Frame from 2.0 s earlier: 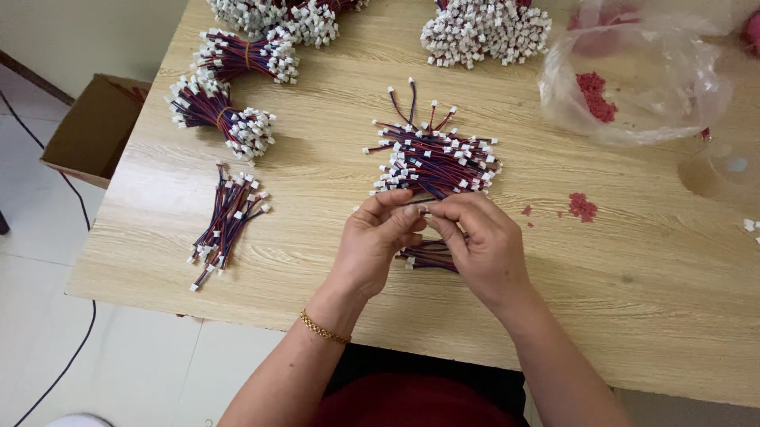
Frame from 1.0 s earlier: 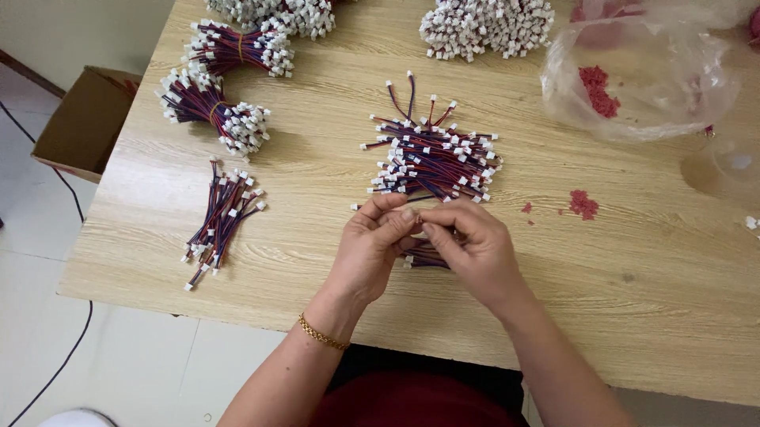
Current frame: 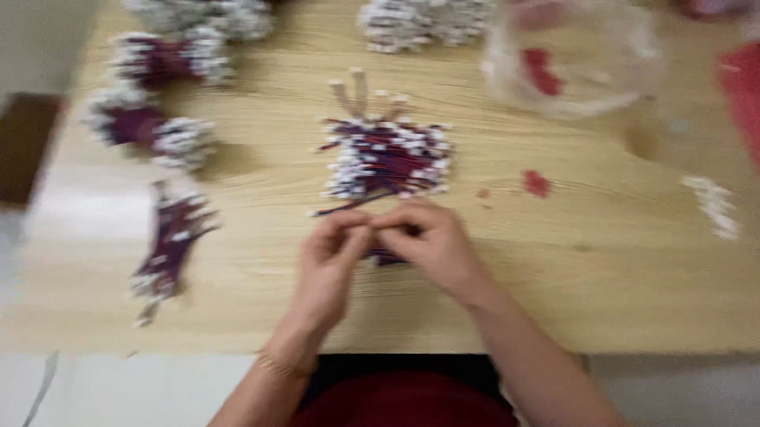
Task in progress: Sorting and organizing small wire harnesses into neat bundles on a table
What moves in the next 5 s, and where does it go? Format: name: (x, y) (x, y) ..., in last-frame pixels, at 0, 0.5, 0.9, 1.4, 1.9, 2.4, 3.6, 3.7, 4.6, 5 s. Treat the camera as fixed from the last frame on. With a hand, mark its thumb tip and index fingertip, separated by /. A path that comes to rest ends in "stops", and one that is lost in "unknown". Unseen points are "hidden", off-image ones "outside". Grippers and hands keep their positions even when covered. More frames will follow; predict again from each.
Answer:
red and blue wire harness: hidden hidden hidden (370, 176) (341, 180) (331, 188) (392, 226) (394, 226) (394, 234) (377, 243)
left hand: (366, 230)/(365, 221) (356, 233)/(357, 228) (345, 173)/(346, 160) (354, 177)/(350, 173) (309, 180)/(308, 171) (298, 187)/(300, 183) (368, 220)/(364, 199) (369, 221)/(365, 199) (375, 233)/(374, 212) (344, 175)/(345, 157)
right hand: (380, 233)/(375, 223) (499, 213)/(503, 206) (490, 209)/(500, 209) (491, 207)/(491, 189) (411, 219)/(412, 199) (399, 225)/(401, 211) (374, 226)/(367, 217) (373, 228)/(368, 219) (383, 239)/(377, 229) (377, 243)/(364, 235)

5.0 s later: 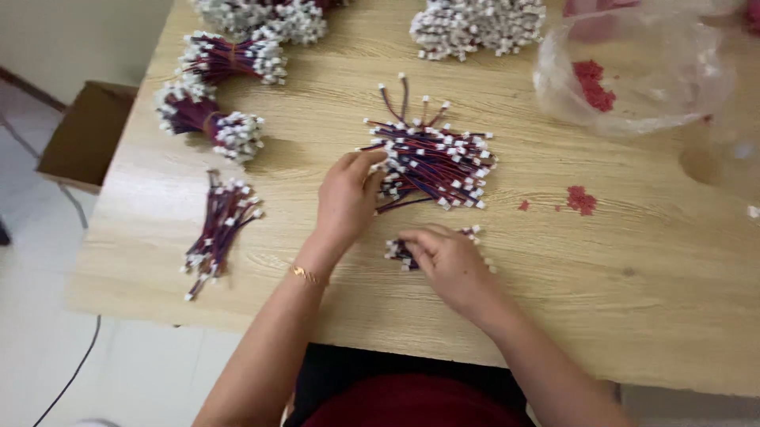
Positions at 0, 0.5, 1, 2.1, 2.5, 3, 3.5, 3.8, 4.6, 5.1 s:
red and blue wire harness: hidden hidden (399, 169) (410, 195) (452, 215) (429, 232) (429, 235) (433, 239) hidden hidden
left hand: (382, 175)/(385, 157) (383, 170)/(387, 162) (382, 173)/(385, 158) (375, 201)/(379, 192) (403, 216)/(395, 198) (409, 227)/(402, 203) (407, 229)/(402, 202) (413, 238)/(408, 212) (394, 163)/(399, 152) (385, 147)/(387, 138)
right hand: (410, 243)/(398, 233) (571, 218)/(569, 208) (559, 207)/(564, 210) (469, 211)/(462, 208) (422, 218)/(417, 213) (412, 230)/(408, 224) (411, 233)/(411, 224) (419, 243)/(415, 231) (529, 207)/(523, 197) (542, 217)/(528, 204)

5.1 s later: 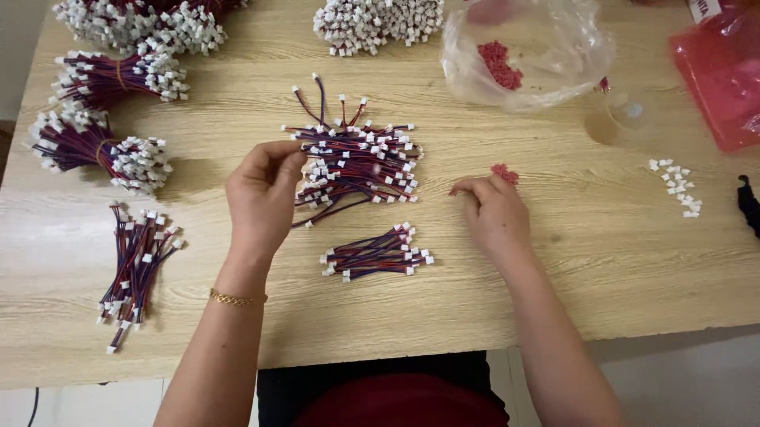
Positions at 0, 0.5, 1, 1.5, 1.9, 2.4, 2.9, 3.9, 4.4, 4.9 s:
red and blue wire harness: (336, 154) (332, 186) (343, 204) (359, 217) (360, 220) (368, 218) (343, 224) (354, 241) (362, 239) (349, 252)
left hand: (298, 156)/(297, 146) (290, 188)/(287, 178) (299, 210)/(295, 199) (314, 224)/(312, 215) (316, 226)/(315, 217) (321, 225)/(323, 215) (327, 227)/(320, 213) (334, 238)/(331, 220) (341, 242)/(337, 222) (334, 174)/(336, 163)
right hand: (469, 201)/(455, 190) (473, 205)/(458, 200) (457, 208)/(460, 200) (471, 201)/(476, 197) (453, 205)/(456, 203) (428, 206)/(422, 199) (348, 231)/(343, 222) (336, 239)/(335, 234) (348, 244)/(343, 234) (346, 254)/(338, 252)

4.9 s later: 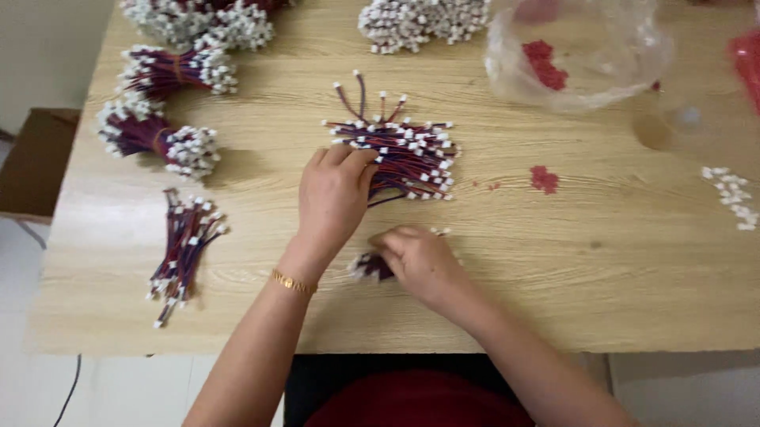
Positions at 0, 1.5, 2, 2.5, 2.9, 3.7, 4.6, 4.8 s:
red and blue wire harness: hidden (380, 203) (369, 216) (369, 218) (371, 220) (381, 235) (387, 235) (391, 241)
left hand: (372, 169)/(374, 157) (341, 207)/(346, 200) (350, 217)/(354, 206) (348, 216)/(353, 207) (354, 219)/(350, 207) (362, 231)/(357, 214) (363, 235)/(356, 210) (367, 241)/(362, 219)
right hand: (379, 248)/(372, 245) (389, 241)/(384, 230) (373, 227)/(375, 217) (376, 225)/(373, 218) (378, 228)/(376, 217) (358, 235)/(357, 229) (370, 240)/(364, 230) (374, 246)/(367, 234)

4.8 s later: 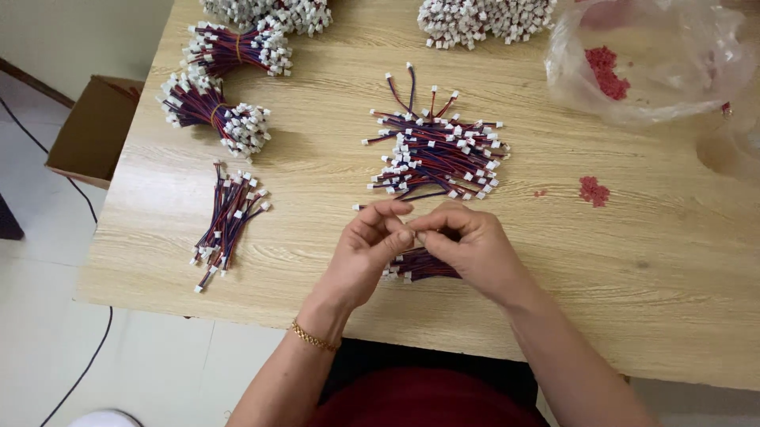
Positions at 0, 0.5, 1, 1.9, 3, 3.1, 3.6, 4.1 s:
red and blue wire harness: hidden hidden hidden (424, 170) (415, 211) (416, 213) (432, 226) (430, 230)
left hand: (410, 232)/(406, 210) (399, 158)/(405, 148) (434, 146)/(434, 141) (388, 165)/(388, 158) (398, 213)/(398, 200) (402, 212)/(396, 195) (411, 226)/(404, 198) (408, 227)/(402, 198)
right hand: (418, 237)/(412, 225) (420, 239)/(407, 232) (573, 201)/(569, 189) (557, 193)/(557, 195) (416, 220)/(417, 206) (417, 220)/(416, 208) (416, 227)/(412, 219) (409, 232)/(411, 223)

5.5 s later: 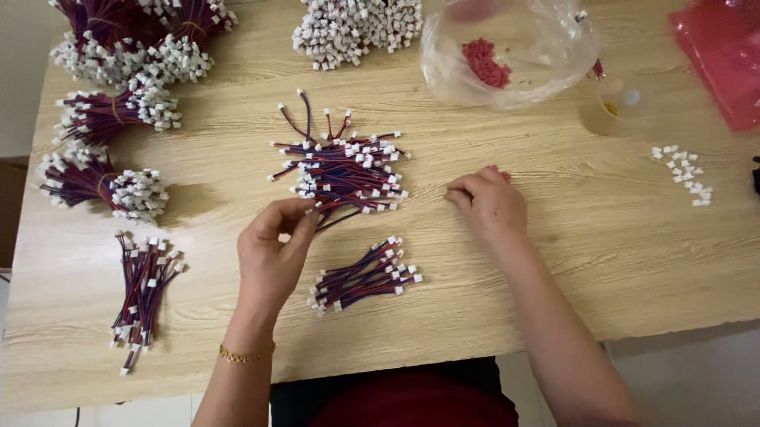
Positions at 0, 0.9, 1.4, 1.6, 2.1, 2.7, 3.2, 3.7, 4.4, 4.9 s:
red and blue wire harness: (349, 204) (338, 245) (318, 247) (322, 251) (335, 260) (332, 264) (338, 267) hidden hidden hidden
left hand: (315, 216)/(311, 203) (300, 254)/(299, 245) (305, 250)/(307, 238) (308, 253)/(297, 232) (318, 259)/(304, 233) (310, 262)/(302, 235) (321, 274)/(317, 251) (327, 191)/(321, 174) (280, 129)/(289, 124) (298, 99)/(306, 86)
right hand: (451, 196)/(452, 189) (437, 190)/(443, 190) (327, 261)/(318, 253) (320, 264)/(315, 250) (312, 264)/(305, 260) (311, 271)/(302, 265) (325, 272)/(313, 269) (370, 251)/(357, 243) (502, 203)/(499, 190) (527, 198)/(526, 185)

